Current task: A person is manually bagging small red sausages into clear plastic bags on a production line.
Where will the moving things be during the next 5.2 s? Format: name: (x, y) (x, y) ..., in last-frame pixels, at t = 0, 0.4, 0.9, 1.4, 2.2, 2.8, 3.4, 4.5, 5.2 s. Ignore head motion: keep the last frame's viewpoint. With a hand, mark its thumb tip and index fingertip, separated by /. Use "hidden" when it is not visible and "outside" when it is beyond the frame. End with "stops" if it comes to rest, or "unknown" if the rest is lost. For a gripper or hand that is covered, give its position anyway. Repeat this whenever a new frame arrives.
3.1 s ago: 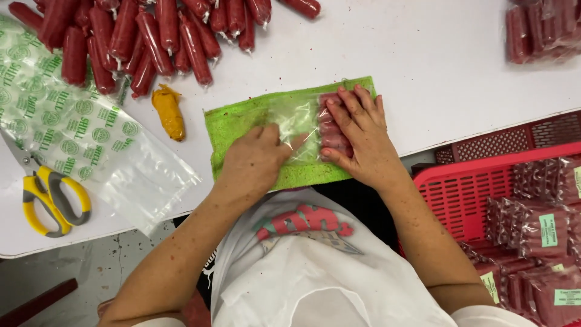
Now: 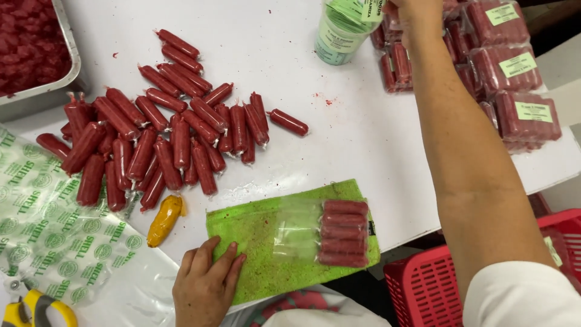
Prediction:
clear bag filled with red sausages: (322, 233) (322, 233) (332, 230) (342, 235) (339, 230) (341, 226) (354, 216) hidden hidden
pale green paper label: hidden (334, 177) (282, 233) (295, 235) (353, 228) hidden hidden hidden hidden
left hand: (243, 256)/(234, 247) (313, 217)/(297, 189) (278, 232)/(271, 231) (286, 235)/(282, 234) (312, 266)/(309, 247) (344, 282)/(320, 209) (373, 261)/(379, 238) (295, 253)/(297, 236) (165, 281)/(153, 269)
right hand: (394, 4)/outside (337, 169)/(344, 173) (351, 273)/(352, 197) (360, 273)/(355, 197) (342, 196)/(327, 183) (384, 224)/(376, 223) (383, 212)/(408, 183) unknown

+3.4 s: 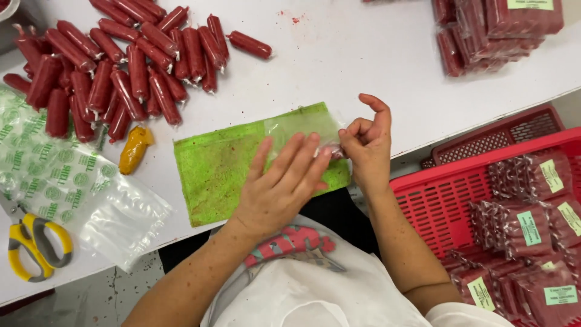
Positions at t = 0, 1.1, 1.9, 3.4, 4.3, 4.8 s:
clear plastic bag: hidden hidden (100, 223) (307, 120) (312, 114) (309, 116)
handful of small red sausages: (202, 50) (202, 50) (202, 50) (211, 30) (249, 142) (257, 143)
left hand: (321, 177)/(320, 149) (257, 180)/(258, 164) (133, 206)/(117, 193) (227, 38)/(221, 18) (242, 79)/(224, 60) (252, 130)/(250, 109)

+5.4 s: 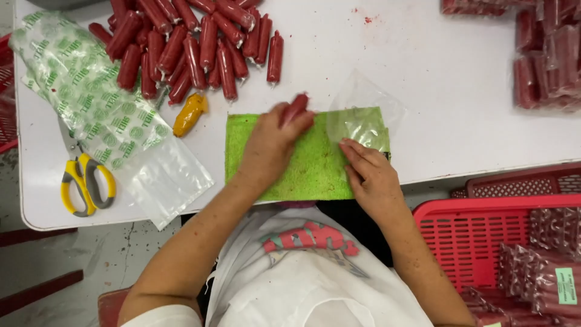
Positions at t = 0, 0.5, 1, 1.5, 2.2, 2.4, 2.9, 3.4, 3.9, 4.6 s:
clear plastic bag: (363, 116) (354, 123) (381, 131) (345, 132) (345, 140) (329, 134) (318, 136) (313, 140) (312, 148) (312, 149)
handful of small red sausages: (292, 114) (327, 185) (315, 161) (316, 156) (362, 139) (344, 129) (334, 128) (328, 132) stops
small red sausage: (275, 58) (275, 58) (275, 58) (275, 58) (275, 58) (275, 58) (275, 58) (275, 58) (282, 65) (282, 167)
left hand: (301, 129)/(317, 113) (328, 211)/(332, 161) (331, 177)/(322, 133) (331, 172)/(322, 131) (343, 152)/(351, 127) (328, 168)/(333, 110) (326, 142)/(323, 121) (285, 168)/(310, 156) (267, 80)/(272, 63) (275, 181)/(273, 166)
right hand: (346, 165)/(339, 145) (337, 172)/(322, 139) (343, 172)/(323, 136) (322, 169)/(306, 133) (316, 192)/(293, 163) (355, 152)/(354, 137) (347, 134)/(357, 113) (343, 134)/(342, 123) (340, 141)/(344, 112) (332, 150)/(343, 109)

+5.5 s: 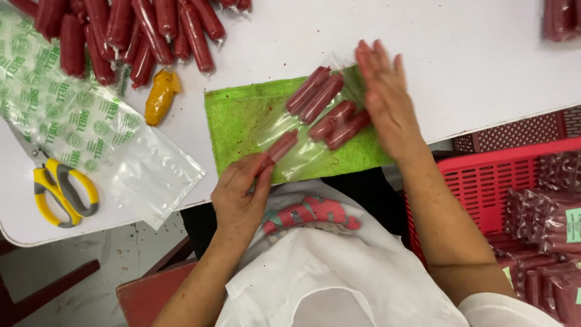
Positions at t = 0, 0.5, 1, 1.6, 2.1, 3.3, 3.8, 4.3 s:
clear plastic bag: (310, 123) (321, 111) (328, 102) (330, 101) (323, 115) (311, 121) (306, 113) (306, 113)
handful of small red sausages: (327, 107) (329, 104) (337, 94) (345, 87) (329, 90) (338, 121) (333, 112) (333, 112)
small red sausage: (278, 150) (325, 107) (334, 95) (347, 83) (330, 87) (336, 121) (331, 112) (331, 112)
left hand: (268, 168)/(265, 153) (311, 139)/(319, 125) (319, 126)/(318, 118) (282, 124)/(277, 122) (284, 156)/(280, 154) (256, 156)/(231, 116) (239, 151)/(235, 148) (233, 156)/(220, 139)
right hand: (375, 94)/(359, 50) (357, 99)/(347, 55) (364, 57)/(325, 29) (312, 136)/(297, 102) (319, 122)/(305, 94) (337, 126)/(329, 67) unknown

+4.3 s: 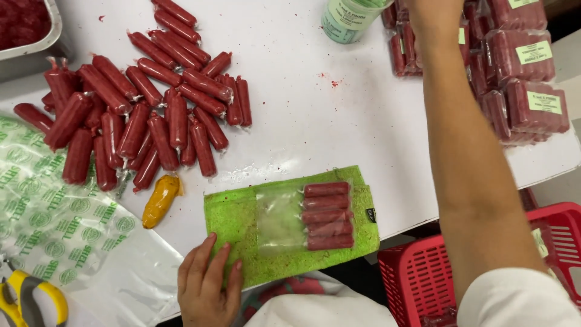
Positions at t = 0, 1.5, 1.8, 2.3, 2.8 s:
clear plastic bag: (304, 217) (325, 218) (312, 228) (326, 243) (338, 246)
handful of small red sausages: (328, 216) (337, 216) (338, 227) (327, 246) (340, 255)
left hand: (237, 260)/(226, 245) (320, 223)/(319, 223) (305, 270)/(288, 251) (299, 309)/(281, 269) (308, 254)/(301, 240)

